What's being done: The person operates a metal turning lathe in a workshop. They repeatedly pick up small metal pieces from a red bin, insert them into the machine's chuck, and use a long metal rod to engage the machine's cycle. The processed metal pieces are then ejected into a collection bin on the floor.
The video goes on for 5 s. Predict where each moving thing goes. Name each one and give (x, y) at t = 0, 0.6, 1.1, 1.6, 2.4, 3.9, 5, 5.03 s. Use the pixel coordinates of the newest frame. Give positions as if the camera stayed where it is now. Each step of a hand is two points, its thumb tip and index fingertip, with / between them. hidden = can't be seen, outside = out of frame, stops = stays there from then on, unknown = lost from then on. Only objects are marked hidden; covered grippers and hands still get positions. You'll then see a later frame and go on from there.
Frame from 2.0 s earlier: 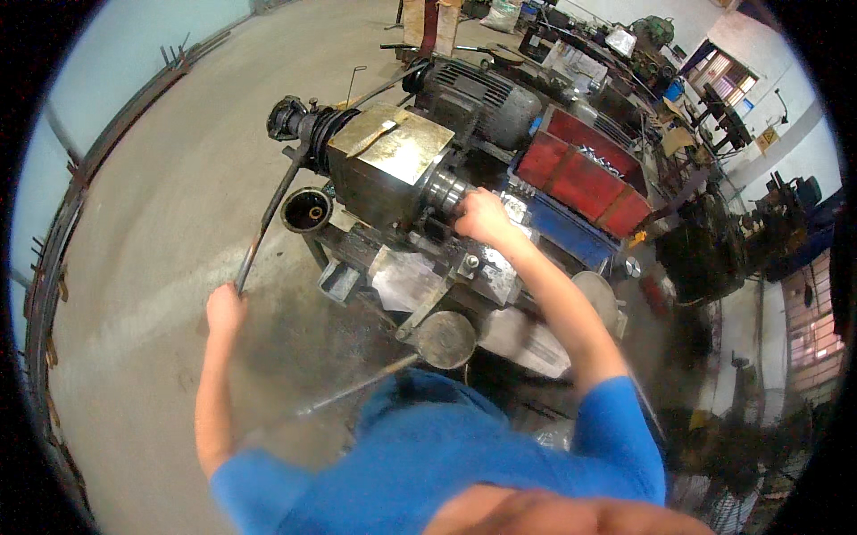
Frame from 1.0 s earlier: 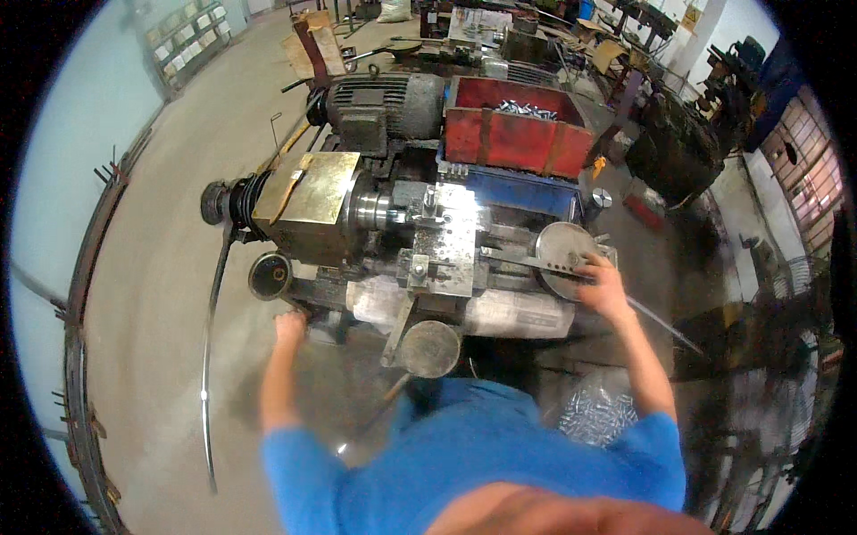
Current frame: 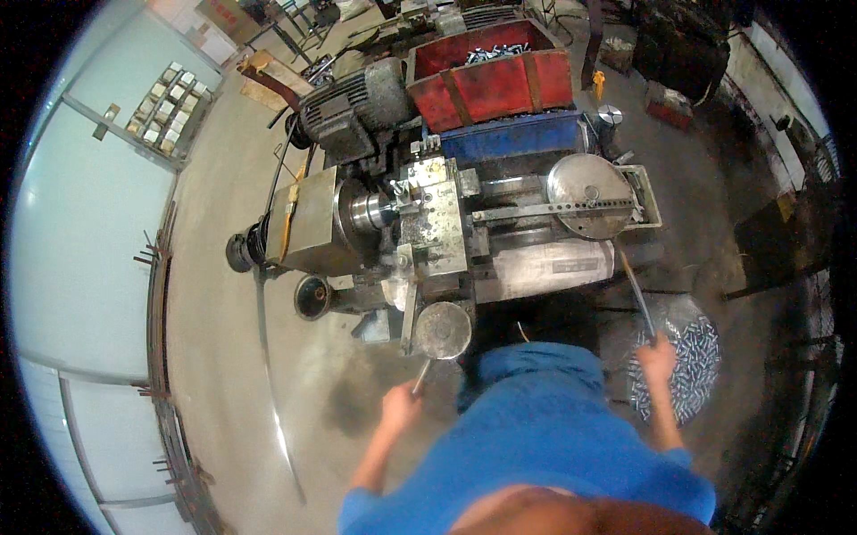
long curved clamp lever: (266, 374) (266, 374) (266, 374) (266, 374) (280, 380) (281, 361) (288, 383) (288, 383)
feed lever with large disc: (645, 316) (678, 276) (700, 234) stops
left hand: (419, 397)/(423, 387) (423, 397)/(426, 389) (374, 342)/(364, 337) (381, 326)/(367, 327) (292, 371)/(277, 372) (284, 350)/(285, 355) (474, 272)/(496, 289) (477, 271)/(502, 290)
right hand: (645, 348)/(656, 337) (691, 293)/(699, 279) (642, 272)/(654, 243) (620, 307)/(621, 290) (399, 226)/(398, 218) (655, 342)/(659, 341) (527, 321)/(497, 287) (524, 322)/(493, 288)

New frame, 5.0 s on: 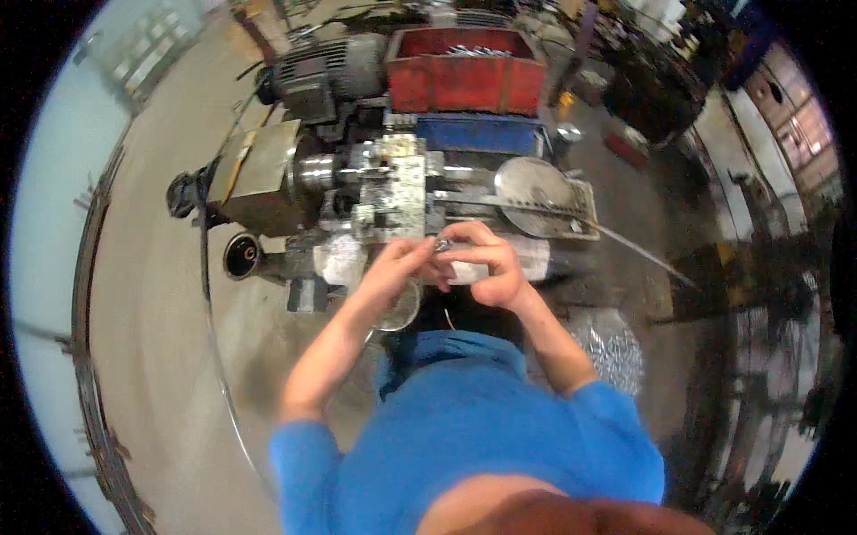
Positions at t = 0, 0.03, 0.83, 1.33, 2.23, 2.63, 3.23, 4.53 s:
long curved clamp lever: (212, 334) (212, 334) (212, 334) (219, 354) (190, 335) stops
feed lever with large disc: (640, 250) (640, 250) (640, 250) (640, 250) (640, 250) (640, 250) (620, 286) (642, 253)
small metal workpiece: (441, 246) (443, 244) (356, 194) (343, 172) stops
left hand: (429, 239)/(446, 261) (433, 238)/(452, 263) (319, 263)/(317, 248) (231, 362)/(222, 367) (197, 319)/(186, 314) (285, 304)/(283, 297) (339, 371)/(338, 356) (319, 326)/(317, 322)
right hand: (476, 294)/(449, 258) (472, 294)/(445, 257) (383, 220)/(378, 209) (361, 186)/(363, 179) (378, 203)/(364, 185) (559, 222)/(552, 203) (622, 301)/(629, 294) (591, 266)/(612, 239)

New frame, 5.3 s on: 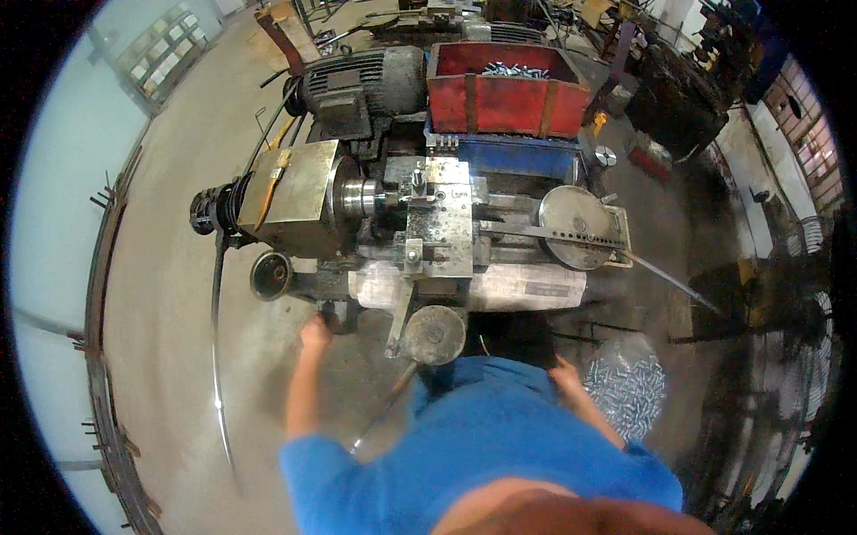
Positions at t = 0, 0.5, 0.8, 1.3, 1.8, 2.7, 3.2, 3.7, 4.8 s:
long curved clamp lever: (214, 348) (214, 348) (252, 350) (246, 340) (229, 340) (227, 347) (223, 342) (260, 329) (240, 381)
small metal workpiece: (388, 199) (388, 199) (380, 194) (522, 71) hidden hidden hidden hidden hidden
small metal workpiece: hidden hidden hidden hidden hidden hidden (609, 353) (585, 324) (399, 204)
left hand: (333, 322)/(321, 320) (196, 325)/(187, 322) (262, 360)/(246, 366) (257, 339)/(256, 341) (246, 332)/(246, 332) (241, 338)/(240, 338) (239, 335)/(236, 339) (303, 305)/(302, 292) (309, 267)/(319, 290)
right hand: (549, 374)/(553, 359) (419, 215)/(403, 196) (394, 218)/(394, 208) (514, 123)/(502, 92) (650, 319)/(653, 315) (606, 372)/(608, 370) (610, 362)/(616, 356) (602, 349)/(598, 327) (415, 246)/(402, 228)

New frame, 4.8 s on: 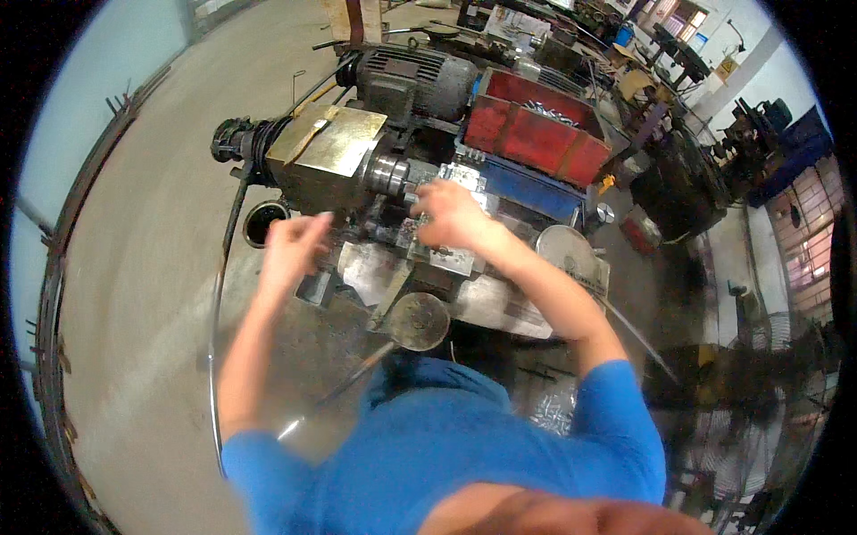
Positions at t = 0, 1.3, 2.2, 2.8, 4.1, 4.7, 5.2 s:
long curved clamp lever: (216, 308) (174, 271) (205, 276) (205, 276) (205, 276) (205, 276) (187, 319)
feed lever with large disc: (636, 334) (636, 334) (647, 351) (574, 374) (642, 333) stops
cross-slide lever with small disc: (341, 387) (341, 387) (344, 374) (346, 367) (346, 378) stops
small metal workpiece: (412, 197) (408, 185) (404, 187) (404, 187) (404, 187) (404, 187) (422, 173)
left hand: (326, 217)/(325, 243) (172, 280)/(168, 268) (294, 293)/(288, 279) (345, 377)/(352, 365) (308, 287)/(293, 281) (295, 284)/(286, 280) (196, 286)/(197, 302)
right hand: (427, 232)/(418, 214) (416, 210)/(419, 199) (627, 340)/(632, 335) (562, 395)/(574, 386) (555, 367)/(564, 352) (525, 257)/(527, 232) (423, 189)/(421, 183)

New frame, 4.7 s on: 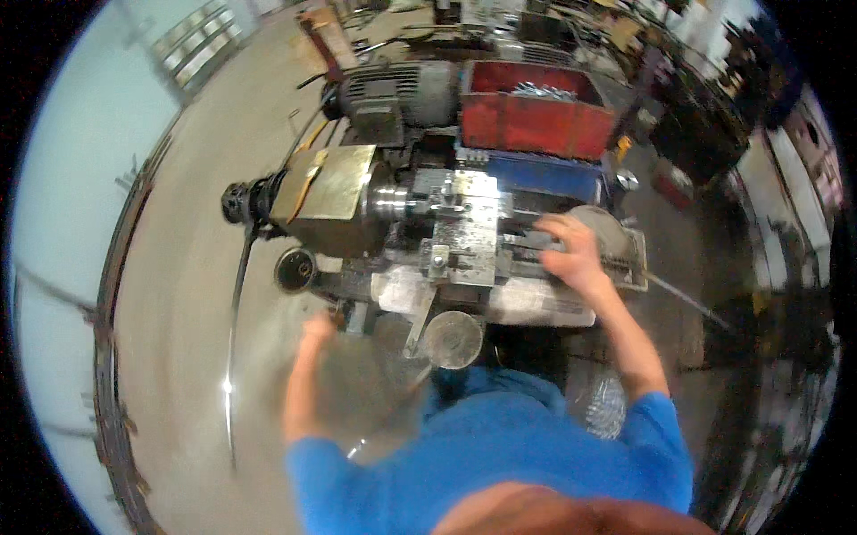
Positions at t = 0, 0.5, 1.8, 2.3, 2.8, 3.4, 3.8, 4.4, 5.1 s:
long curved clamp lever: (232, 341) (235, 376) (262, 349) (262, 331) (262, 329) (252, 326) (243, 325) (275, 329) (263, 362)
small metal workpiece: (418, 205) (430, 187) hidden hidden hidden hidden hidden hidden hidden
small metal workpiece: hidden hidden hidden hidden hidden hidden hidden (619, 364) (490, 298)
left hand: (336, 318)/(327, 316) (240, 341)/(245, 354) (255, 339)/(254, 340) (253, 320)/(255, 319) (256, 315)/(252, 321) (252, 317)/(248, 322) (245, 319)/(241, 321) (271, 325)/(258, 313) (488, 299)/(505, 314)
right hand: (546, 255)/(543, 228) (432, 206)/(428, 201) (639, 285)/(640, 268) (619, 399)/(624, 400) (617, 397)/(617, 398) (619, 400)/(622, 396) (614, 391)/(619, 390) (626, 375)/(630, 366) (517, 347)/(500, 319)

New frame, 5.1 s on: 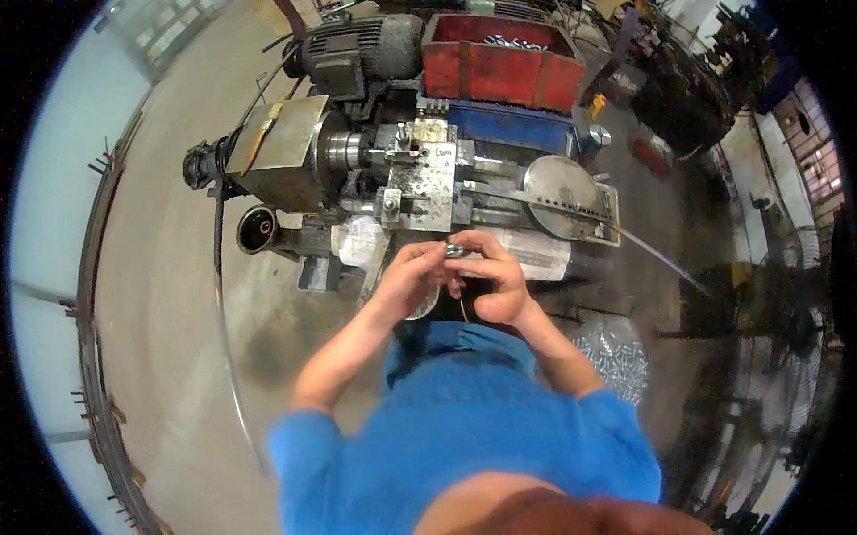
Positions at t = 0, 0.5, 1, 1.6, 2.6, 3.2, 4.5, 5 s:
long curved clamp lever: (222, 328) (222, 328) (222, 328) (220, 322) (193, 305) stops
feed lever with large disc: (663, 259) (663, 259) (663, 259) (663, 259) (663, 259) (663, 257) (628, 301) (662, 253)
small metal workpiece: (453, 250) (428, 233) (400, 213) (380, 150) (383, 153) (372, 156) stops
left hand: (438, 242)/(458, 259) (424, 234)/(429, 247) (392, 215)/(398, 237) (218, 316)/(208, 297) (208, 293)/(197, 281) (295, 279)/(292, 269) (356, 362)/(363, 352) (317, 290)/(305, 285)
right hand: (472, 293)/(452, 263) (449, 275)/(433, 249) (417, 251)/(400, 237) (385, 168)/(387, 159) (391, 173)/(381, 157) (619, 230)/(621, 211) (626, 312)/(637, 302) (598, 278)/(616, 250)

